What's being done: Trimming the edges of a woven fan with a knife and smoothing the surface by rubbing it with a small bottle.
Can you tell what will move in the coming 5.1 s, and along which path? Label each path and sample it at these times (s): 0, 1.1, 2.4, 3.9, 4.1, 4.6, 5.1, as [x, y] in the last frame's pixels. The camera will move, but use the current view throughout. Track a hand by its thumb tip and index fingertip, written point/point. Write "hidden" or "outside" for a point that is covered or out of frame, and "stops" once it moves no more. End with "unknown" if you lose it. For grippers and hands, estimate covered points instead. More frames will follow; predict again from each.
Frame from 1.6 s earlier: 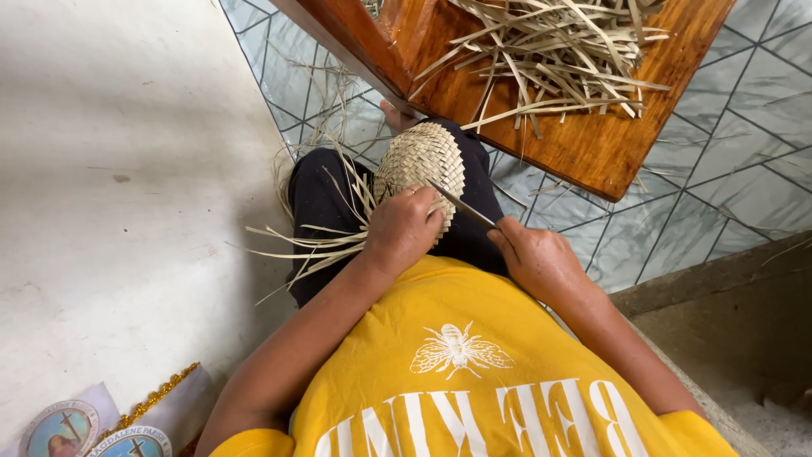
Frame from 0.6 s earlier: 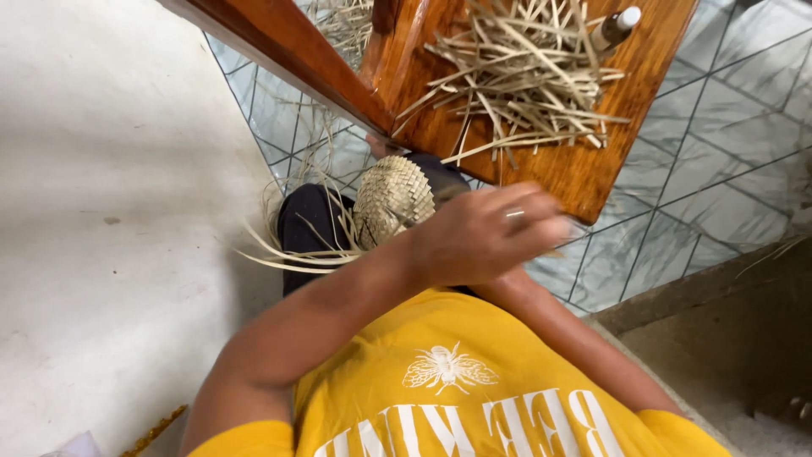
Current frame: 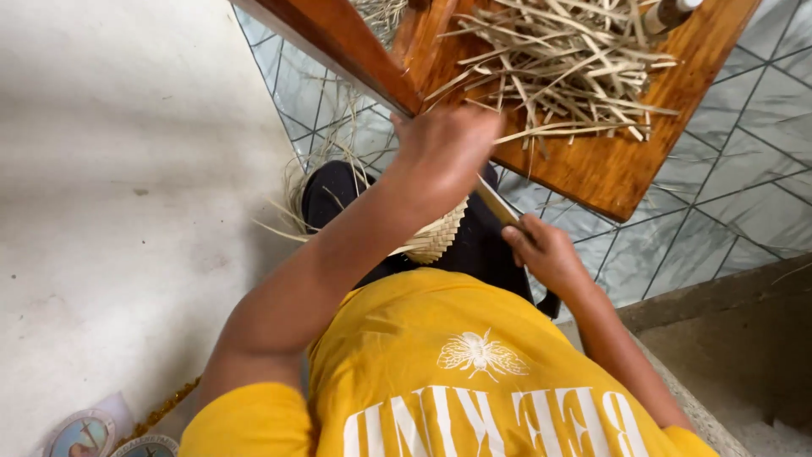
woven straw fan: [431, 232] [433, 185] [436, 179] [432, 194] [432, 194] [449, 207] [420, 194]
black-handled knife: [500, 207] [467, 224] [476, 222] hidden hidden [515, 234] [477, 223]
left hand: [463, 143]/[479, 147] [441, 210]/[440, 213] [434, 208]/[435, 209] [559, 263]/[575, 264] outside [465, 187]/[435, 183] [430, 225]/[423, 230]
right hand: [508, 234]/[517, 247] [484, 248]/[498, 255] [494, 247]/[508, 258] [475, 239]/[483, 240] [472, 254]/[477, 253] [522, 270]/[527, 276] [477, 243]/[477, 229]

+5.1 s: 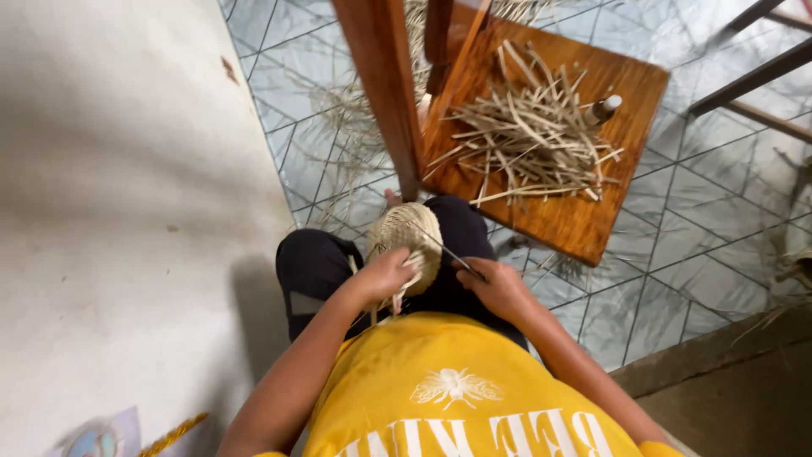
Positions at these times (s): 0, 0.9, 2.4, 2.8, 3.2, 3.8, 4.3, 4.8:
black-handled knife: [457, 259] [431, 251] [432, 254] [434, 256] [455, 246] [437, 260] [431, 263] [449, 247]
bunch of cut straw strips: hidden hidden [331, 284] [336, 251] [372, 294] [337, 296] [336, 284] [383, 287]
left hand: [417, 266]/[411, 272] [407, 246]/[397, 247] [408, 252]/[407, 258] [420, 228]/[423, 224] [417, 252]/[400, 263] [408, 255]/[407, 265] [408, 261]/[405, 264] [396, 242]/[390, 247]
right hand: [458, 275]/[457, 265] [427, 266]/[432, 259] [456, 269]/[468, 278] [445, 268]/[451, 267] [472, 269]/[475, 276] [459, 277]/[468, 284] [447, 277]/[457, 282] [465, 268]/[473, 272]

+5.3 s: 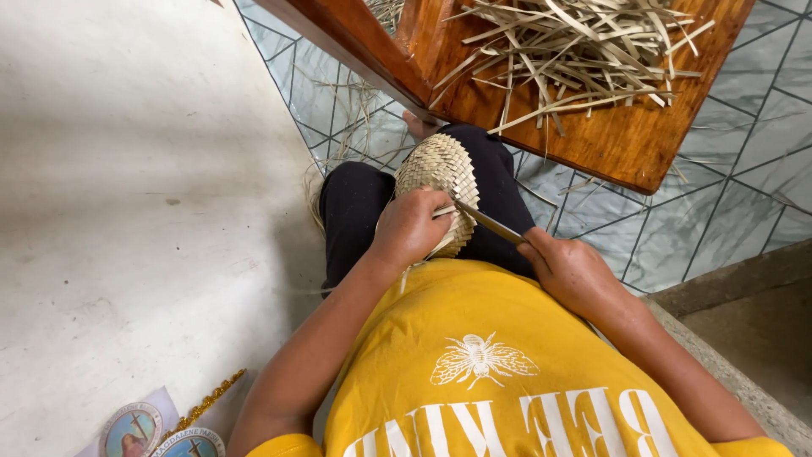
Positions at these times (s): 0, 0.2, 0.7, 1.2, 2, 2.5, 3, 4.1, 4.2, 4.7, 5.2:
woven straw fan: [436, 188] [437, 188] [428, 184] [437, 192] [432, 190] [422, 187] [435, 196] [433, 191] [432, 191] [423, 185] [451, 170]
black-handled knife: [495, 227] [489, 223] [480, 225] [486, 211] [484, 231] [474, 222] [498, 232] [484, 232] [484, 232] [482, 235] [487, 214]
bunch of cut straw strips: [438, 213] [437, 215] [380, 246] [425, 248] [381, 241] [373, 265] [441, 236] [434, 228] [434, 228] [452, 230] [449, 214]
left hand: [451, 219]/[452, 214] [448, 213]/[448, 216] [445, 219]/[444, 216] [433, 205]/[425, 211] [450, 228]/[446, 227] [462, 225]/[461, 219] [450, 248]/[434, 246] [447, 227]/[439, 245] [447, 227]/[441, 242] [449, 234]/[442, 235] [419, 203]/[422, 205]
right hand: [525, 248]/[532, 253] [516, 244]/[527, 250] [499, 240]/[510, 244] [513, 235]/[522, 237] [508, 247]/[521, 256] [477, 233]/[487, 232] [526, 254]/[535, 256] [515, 250]/[527, 256] [514, 251]/[525, 258] [502, 251]/[514, 253] [514, 229]/[517, 233]

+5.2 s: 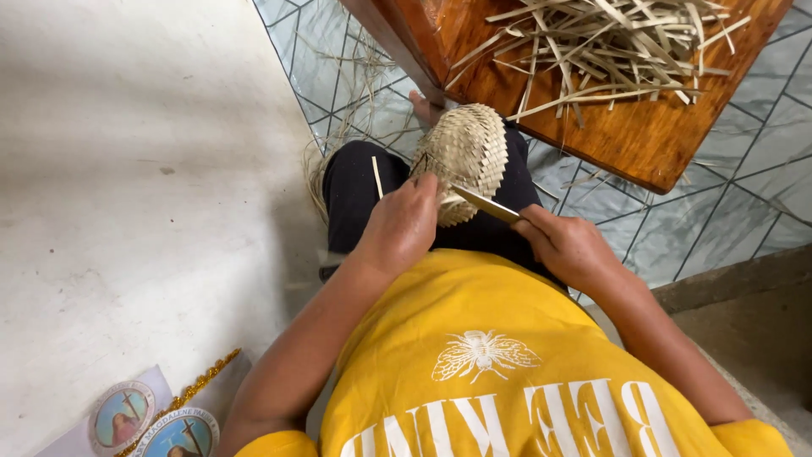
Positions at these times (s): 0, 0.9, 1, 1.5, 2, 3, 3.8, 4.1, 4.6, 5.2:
woven straw fan: [462, 163] [453, 166] [451, 166] [445, 167] [449, 161] [452, 168] [451, 165] [454, 164] [448, 165] [445, 159]
black-handled knife: [495, 209] [505, 214] [504, 215] [502, 216] [486, 204] [486, 199] [481, 198] [477, 202] [479, 193] [473, 196]
bunch of cut straw strips: [455, 208] [450, 179] [453, 174] [448, 182] [376, 225] [351, 219] [358, 214] [362, 214] stops
left hand: [427, 195]/[430, 197] [456, 184]/[443, 195] [461, 184]/[447, 189] [453, 186]/[447, 191] [458, 196]/[454, 199] [433, 188]/[431, 171] [456, 202]/[438, 214] [458, 199]/[444, 209] [453, 198]/[451, 194] [451, 191]/[448, 194]
right hand: [522, 226]/[524, 230] [533, 237]/[542, 244] [534, 237]/[541, 244] [533, 238]/[540, 245] [508, 220]/[519, 228] [511, 220]/[520, 227] [509, 222]/[520, 231] [503, 224]/[516, 231] [506, 219]/[518, 227] [499, 219]/[512, 226]

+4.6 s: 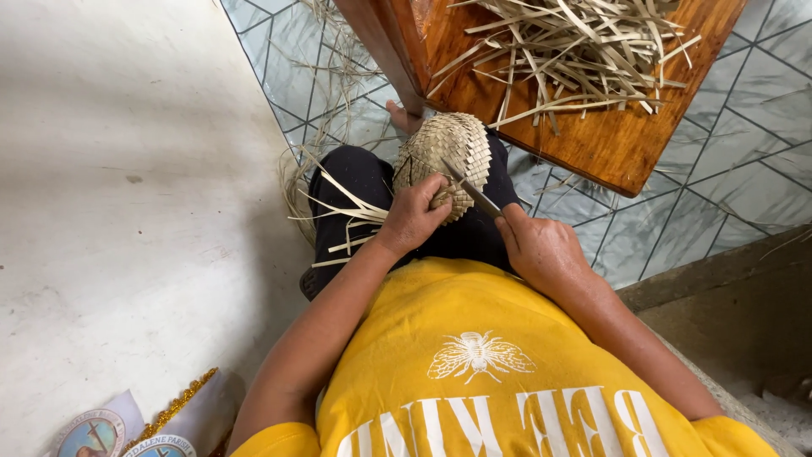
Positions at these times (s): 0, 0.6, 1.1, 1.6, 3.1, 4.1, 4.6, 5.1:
woven straw fan: [444, 164] [442, 158] [448, 162] hidden [431, 159] [376, 232] [350, 218] [358, 204]
black-handled knife: [477, 196] [469, 198] [540, 199] [613, 201] [764, 2] outside stops
varnished wooden chair: [535, 66] [535, 66] [535, 66] [535, 66] [535, 66] [535, 66] outside outside
bunch of cut straw strips: [359, 213] [360, 212] [511, 126] hidden hidden hidden hidden hidden
left hand: [451, 199]/[449, 195] [449, 192]/[446, 196] [637, 296]/[652, 223] [650, 85]/[690, 65] [437, 191]/[427, 143] [348, 246]/[338, 219] [326, 255]/[317, 224] [324, 238]/[328, 217]
right hand: [504, 223]/[515, 231] [496, 222]/[509, 230] [521, 193]/[520, 200] [606, 245]/[613, 234] [763, 37]/[767, 11] [564, 205]/[571, 186] [645, 178]/[687, 174] [625, 150]/[647, 114]

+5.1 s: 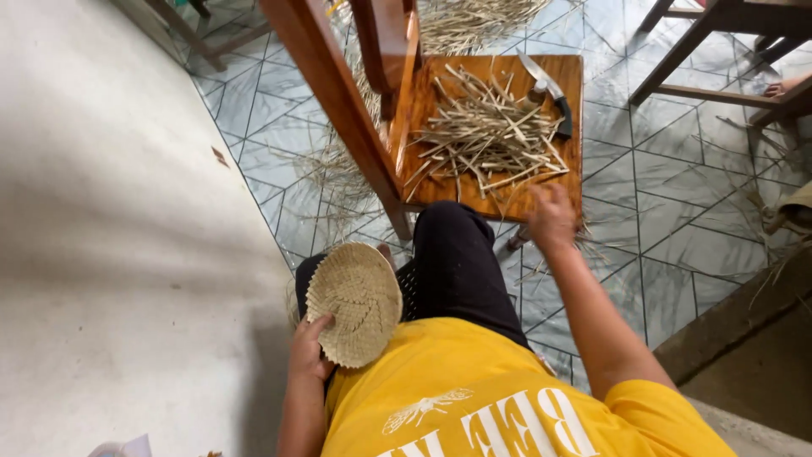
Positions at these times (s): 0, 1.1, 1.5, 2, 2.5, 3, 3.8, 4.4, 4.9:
woven straw fan: [354, 305] [420, 290] [428, 296] [420, 281] [412, 295] [423, 289] [476, 280] [495, 251] [444, 269]
small white-capped bottle: [537, 93] [537, 93] [523, 114] [568, 189] [572, 211] stops
varnished wooden chair: [457, 133] [433, 129] stops
pile of straw trimmings: [488, 131] [488, 131] [488, 131] [488, 131] [488, 131] [479, 134] [467, 145] [464, 140] [468, 120]
left hand: [326, 319]/[329, 307] [400, 255]/[400, 239] [405, 254]/[410, 242] [409, 233]/[414, 225] [400, 254]/[403, 241] [416, 251]/[426, 245] [465, 234]/[480, 227] [472, 207]/[473, 204] [416, 232]/[419, 223]
right hand: [533, 215]/[531, 187] [533, 182]/[542, 163] [514, 139]/[528, 128] [563, 215]/[579, 208] [574, 246]/[597, 220] [485, 183]/[497, 161] [491, 195]/[504, 160] [492, 193]/[500, 161] [466, 190]/[477, 131]

